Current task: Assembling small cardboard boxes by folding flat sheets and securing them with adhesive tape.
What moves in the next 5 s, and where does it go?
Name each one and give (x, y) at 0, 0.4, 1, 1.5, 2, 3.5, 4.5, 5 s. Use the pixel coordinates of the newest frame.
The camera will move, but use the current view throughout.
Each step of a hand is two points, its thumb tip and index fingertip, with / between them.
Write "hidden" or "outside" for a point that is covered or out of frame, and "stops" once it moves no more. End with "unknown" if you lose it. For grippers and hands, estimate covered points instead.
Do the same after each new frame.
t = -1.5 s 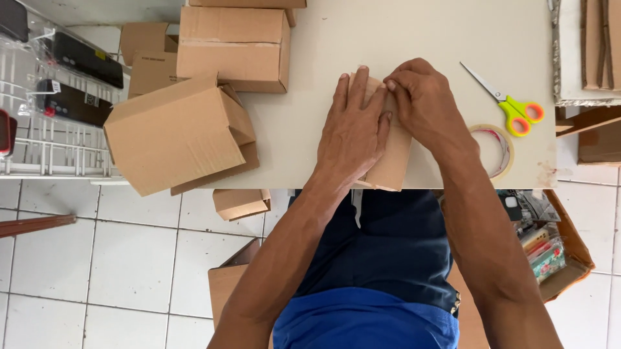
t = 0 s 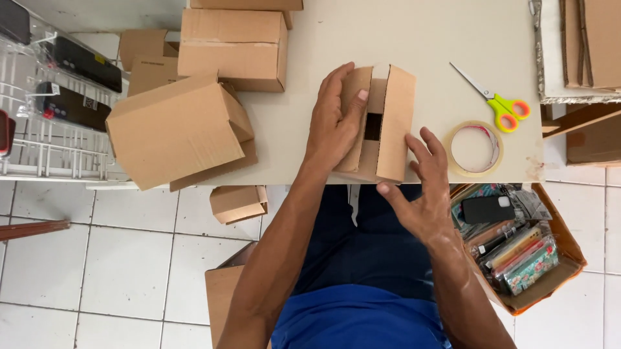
left hand: (362, 91)/(353, 64) (375, 82)/(358, 55) (393, 131)/(364, 82) (391, 129)/(369, 95) (390, 129)/(365, 98) (390, 132)/(370, 104) (388, 131)/(372, 84) (388, 132)/(371, 87)
right hand: (380, 185)/(409, 137) (407, 158)/(404, 140) (389, 75)/(385, 78) (373, 72)/(376, 83) (381, 64)/(382, 73) (381, 72)/(379, 83) (380, 68)/(373, 84) (370, 81)/(374, 87)

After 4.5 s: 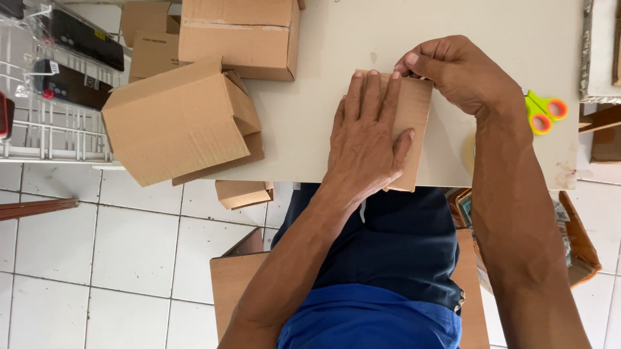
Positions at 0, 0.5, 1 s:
right hand: (406, 58)/(396, 75) (394, 72)/(397, 79) (399, 70)/(390, 72)

